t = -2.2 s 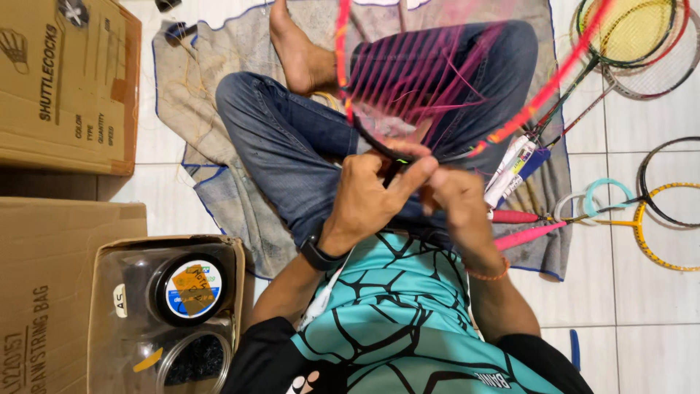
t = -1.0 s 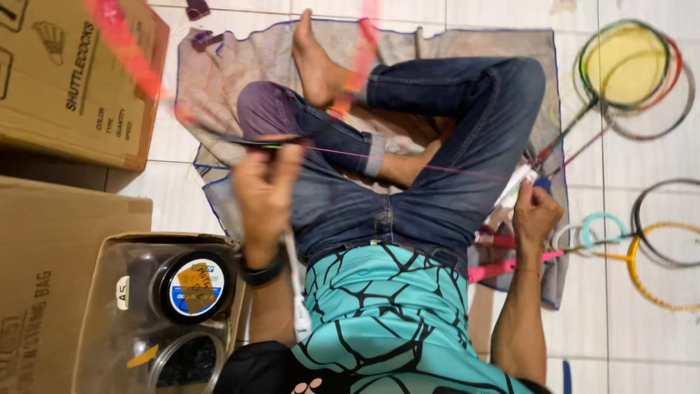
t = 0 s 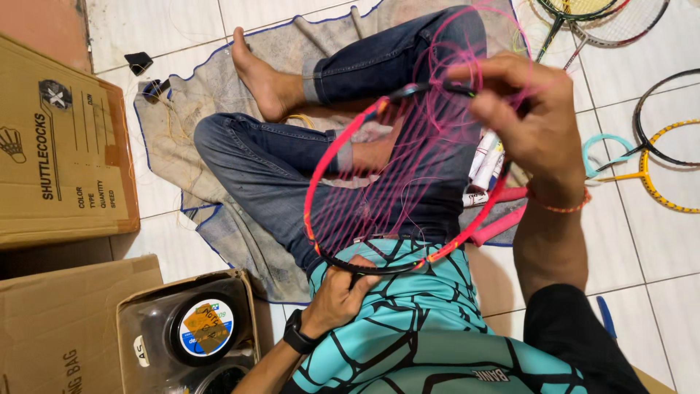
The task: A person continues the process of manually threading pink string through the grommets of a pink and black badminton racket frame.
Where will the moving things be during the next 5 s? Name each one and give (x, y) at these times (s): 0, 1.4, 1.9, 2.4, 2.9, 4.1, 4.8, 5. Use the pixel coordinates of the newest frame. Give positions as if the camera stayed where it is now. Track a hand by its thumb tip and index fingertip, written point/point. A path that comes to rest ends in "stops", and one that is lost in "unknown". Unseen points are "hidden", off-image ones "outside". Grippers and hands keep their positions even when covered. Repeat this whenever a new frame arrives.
pink and black badminton racket: (359, 269) (397, 173) (484, 152) (451, 149) (399, 164) (172, 162) (323, 163) (179, 151)
pink racket string: (437, 109) (319, 122) (322, 116) (374, 84) (353, 119) (366, 137) (348, 127) (347, 166)
left hand: (375, 281)/(373, 283) (307, 168)/(300, 152) (199, 200)/(142, 188) (178, 199)/(177, 184) (326, 144)/(353, 131) (212, 166)/(214, 169) (334, 173)/(326, 201) (222, 156)/(226, 171)
right hand: (476, 100)/(464, 82) (475, 148)/(420, 166) (579, 148)/(519, 157) (531, 133)/(479, 150) (472, 138)/(427, 159) (472, 153)/(482, 174) (366, 174)/(391, 202) (431, 187)/(445, 213)

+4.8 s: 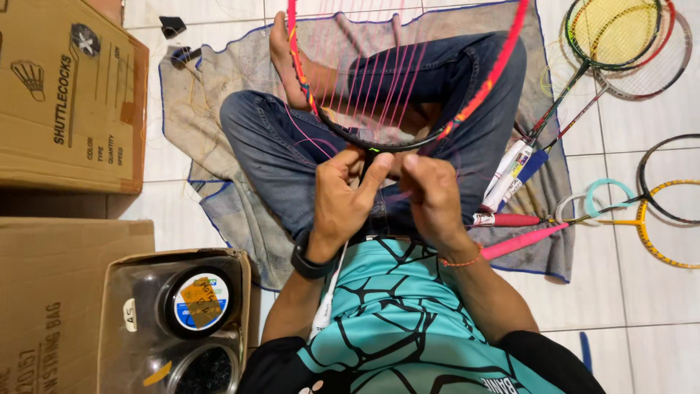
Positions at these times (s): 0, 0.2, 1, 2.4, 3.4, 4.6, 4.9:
pink and black badminton racket: (374, 149) (237, 111) (365, 130) (363, 147) (375, 167) (375, 172) (373, 174)
pink racket string: (399, 120) (377, 161) (408, 150) (399, 133) (405, 158) stops
left hand: (384, 161)/(368, 188) (277, 124)/(276, 140) (378, 145)/(366, 167) (387, 157)/(391, 168) (389, 176)/(405, 160) (391, 180)/(394, 153) (391, 182)/(391, 161)
right hand: (409, 169)/(426, 200) (457, 196)/(467, 223) (467, 170)/(450, 150) (421, 189)/(413, 167) (412, 191)/(407, 190) (405, 184)/(397, 193) (407, 190)/(395, 196)

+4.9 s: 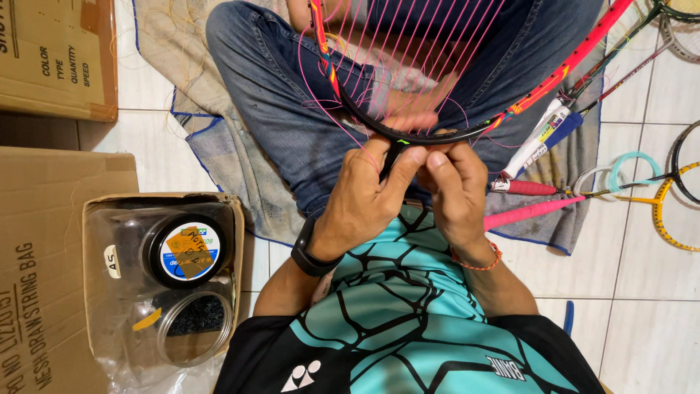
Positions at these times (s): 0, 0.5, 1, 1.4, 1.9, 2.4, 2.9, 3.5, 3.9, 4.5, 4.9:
pink and black badminton racket: (402, 139) (407, 144) (403, 143) (393, 172) (379, 218) (377, 218) (379, 217) (369, 211) stops
pink racket string: (437, 115) (442, 118) (444, 118) (434, 116) (504, 123) (502, 119) (493, 114) (480, 110) stops
left hand: (425, 153)/(427, 124) (431, 163)/(414, 180) (423, 160)/(430, 135) (415, 181)/(417, 169) (400, 233)/(405, 227) (399, 234)/(404, 225) (398, 233)/(407, 222) (388, 229)/(396, 218) stops
right hand: (436, 159)/(419, 163) (438, 166)/(429, 176) (437, 159)/(426, 157) (449, 148)/(444, 147) (593, 74)/(590, 74) (592, 65)/(600, 64) outside outside outside outside outside

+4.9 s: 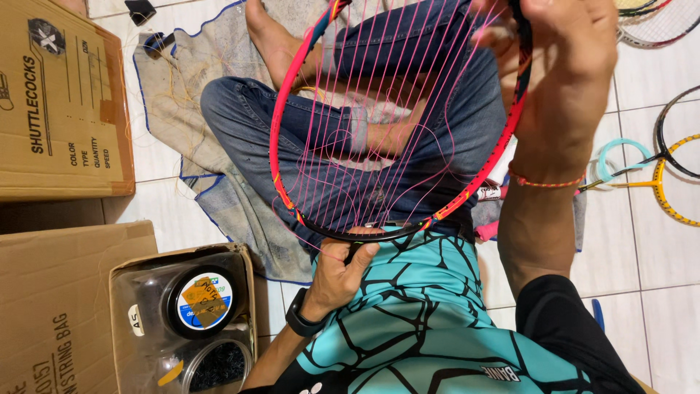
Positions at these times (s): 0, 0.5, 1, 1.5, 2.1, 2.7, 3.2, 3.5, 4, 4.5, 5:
pink and black badminton racket: (357, 238) (364, 183) (367, 176) (372, 186) (372, 185) (367, 180) (363, 177) (342, 157) (300, 143) (218, 145) (332, 146)
pink racket string: (421, 137) (399, 115) (407, 135) (405, 144) (406, 145) (405, 151) (403, 152) (409, 202) (405, 165) (398, 145) (390, 147)
left hand: (376, 250)/(385, 243) (379, 201)/(395, 189) (387, 189)/(403, 168) (392, 197)/(401, 177) (393, 195)/(402, 174) (402, 200)/(394, 207) (398, 194)/(406, 200) (370, 171)/(393, 172) (328, 152)/(349, 171) (253, 151)/(284, 144) (352, 157)/(375, 166)
right hand: (530, 1)/outside (464, 47)/(474, 10) (433, 158)/(435, 164) (424, 149)/(426, 144) (417, 151)/(420, 147) (415, 171)/(406, 174) (423, 185)/(412, 190) (548, 176)/(556, 189) (487, 125)/(491, 118) (541, 97)/(542, 112) (423, 151)/(432, 169)

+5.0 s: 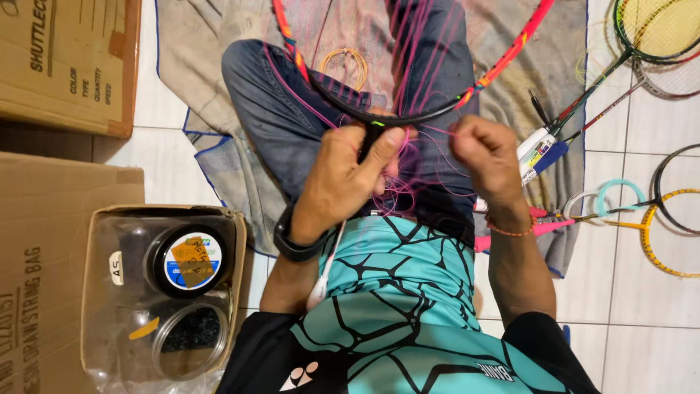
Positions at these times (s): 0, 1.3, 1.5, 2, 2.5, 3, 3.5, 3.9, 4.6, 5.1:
pink and black badminton racket: (377, 121) (315, 102) (270, 101) (377, 124) (328, 107) (376, 119) (275, 101) (280, 107) (161, 101) (220, 96)
pink racket string: (427, 137) (427, 119) (407, 125) (430, 143) (429, 143) (430, 130) (410, 139) (415, 113) (387, 92) (391, 84)
left hand: (398, 136)/(413, 152) (337, 117)/(343, 112) (301, 111)/(318, 113) (401, 140)/(396, 158) (370, 119)/(385, 118) (397, 136)/(409, 153) (303, 118)/(329, 122) (316, 122)/(336, 145) (215, 104)/(250, 105) (287, 100)/(317, 110)
right hand: (462, 147)/(463, 168) (555, 116)/(554, 148) (553, 135)/(551, 152) (450, 112)/(437, 122) (488, 136)/(479, 127) (491, 104)/(483, 111) (535, 99)/(541, 113) (496, 122)/(491, 136) (552, 109)/(552, 128) (522, 106)/(515, 120)

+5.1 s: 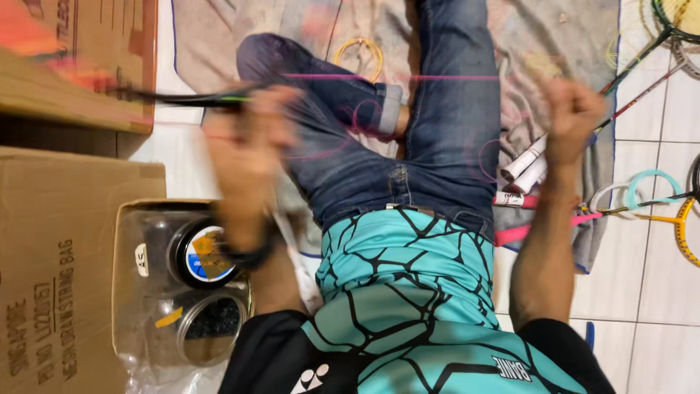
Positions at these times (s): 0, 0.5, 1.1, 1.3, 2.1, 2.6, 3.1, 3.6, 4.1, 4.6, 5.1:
pink and black badminton racket: (230, 100) (388, 123) (399, 120) (155, 106) (409, 102) (304, 87) (309, 90) (388, 118) (386, 129) (382, 133) (382, 136)
pink racket string: (405, 79) (442, 124) (442, 128) (433, 117) (456, 107) (441, 117) (425, 116) (432, 130) (423, 132) (434, 124) (434, 125)
left hand: (296, 101)/(326, 110) (401, 133)/(412, 143) (408, 134)/(419, 143) (217, 105)/(245, 99) (422, 115)/(436, 125) (337, 94)/(357, 100) (362, 95)/(384, 83) (425, 131)/(426, 142) (431, 141)/(397, 168) (420, 157)/(420, 159) (415, 159)/(427, 152)
right hand: (543, 98)/(535, 114) (469, 141)/(478, 166) (477, 136)/(475, 145) (563, 98)/(561, 131) (511, 107)/(497, 111) (526, 103)/(531, 108) (428, 137)/(445, 167) (445, 163)/(449, 95) (425, 170)/(427, 121) (448, 164)/(446, 165) (445, 165)/(444, 166)

